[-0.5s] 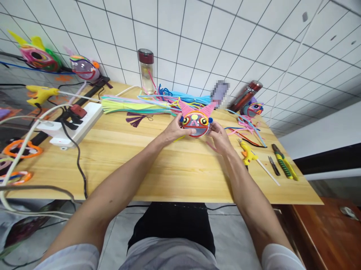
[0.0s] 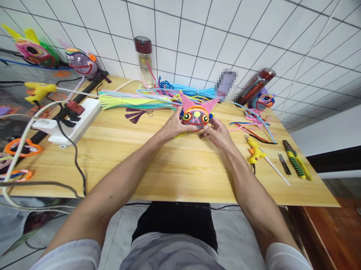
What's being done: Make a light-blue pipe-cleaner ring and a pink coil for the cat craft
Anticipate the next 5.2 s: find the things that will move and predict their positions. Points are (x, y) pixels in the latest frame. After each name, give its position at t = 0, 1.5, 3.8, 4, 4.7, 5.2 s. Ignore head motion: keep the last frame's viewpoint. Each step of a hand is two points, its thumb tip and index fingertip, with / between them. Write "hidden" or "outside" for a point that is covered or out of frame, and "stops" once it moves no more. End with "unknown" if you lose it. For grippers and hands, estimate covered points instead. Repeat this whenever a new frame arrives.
right hand: (203, 126)/(202, 118) (201, 127)/(203, 117) (212, 132)/(207, 133) (210, 130)/(210, 131) (208, 131)/(207, 134) (208, 132)/(207, 134)

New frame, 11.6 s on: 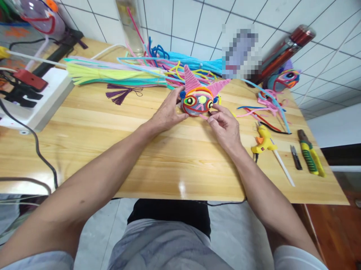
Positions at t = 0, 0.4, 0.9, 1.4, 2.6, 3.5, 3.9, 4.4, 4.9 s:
short pink pipe cleaner: (203, 118) (207, 116) (206, 116) (206, 118) (204, 124) (207, 112) (212, 113) (209, 120) (207, 121)
left hand: (193, 117)/(188, 89) (167, 91)/(171, 97) (179, 86)/(178, 90) (176, 83)/(165, 105) (203, 123)/(198, 117) (194, 111)/(194, 114) (201, 119)/(197, 116) (204, 123)/(202, 122) (204, 124)/(202, 124)
right hand: (207, 119)/(208, 123) (215, 118)/(213, 123) (215, 119)/(213, 125) (212, 120)/(208, 122) (205, 126)/(203, 129) (225, 114)/(222, 116) (228, 114)/(225, 116) (217, 121)/(214, 121) (212, 122)/(210, 123)

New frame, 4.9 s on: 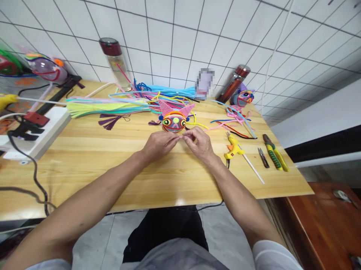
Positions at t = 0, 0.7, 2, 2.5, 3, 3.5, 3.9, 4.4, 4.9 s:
short pink pipe cleaner: (181, 137) (182, 137) (187, 149) (185, 150) (185, 149) stops
left hand: (178, 139)/(178, 139) (178, 139)/(179, 140) (175, 153)/(178, 154) (175, 152)/(178, 152) (176, 152)/(178, 152) (175, 152)/(177, 152) (174, 149)/(174, 151) stops
right hand: (184, 137)/(183, 137) (186, 137)/(184, 139) (196, 146)/(197, 148) (194, 149)/(191, 149) (195, 146)/(192, 149) (198, 142)/(197, 146) (198, 143)/(194, 144) (198, 142)/(196, 146) (196, 144)/(193, 146)

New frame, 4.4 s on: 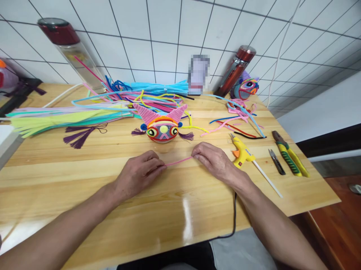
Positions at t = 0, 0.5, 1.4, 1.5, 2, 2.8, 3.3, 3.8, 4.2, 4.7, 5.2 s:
left hand: (164, 166)/(163, 167) (164, 167)/(165, 167) (163, 168)/(158, 173) (163, 166)/(158, 172) (163, 163)/(154, 168) (162, 163)/(161, 164) (163, 163)/(161, 164) (163, 162)/(161, 163) (163, 163)/(163, 164) (164, 165)/(166, 165) (164, 167)/(167, 165)
right hand: (196, 155)/(193, 158) (193, 157)/(190, 158) (193, 158)/(189, 158) (193, 157)/(189, 158) (193, 158)/(190, 160) (189, 162)/(186, 163) (190, 157)/(188, 159) (191, 157)/(187, 160) (190, 159)/(186, 160) (186, 162)/(183, 161) (186, 163)/(181, 162)

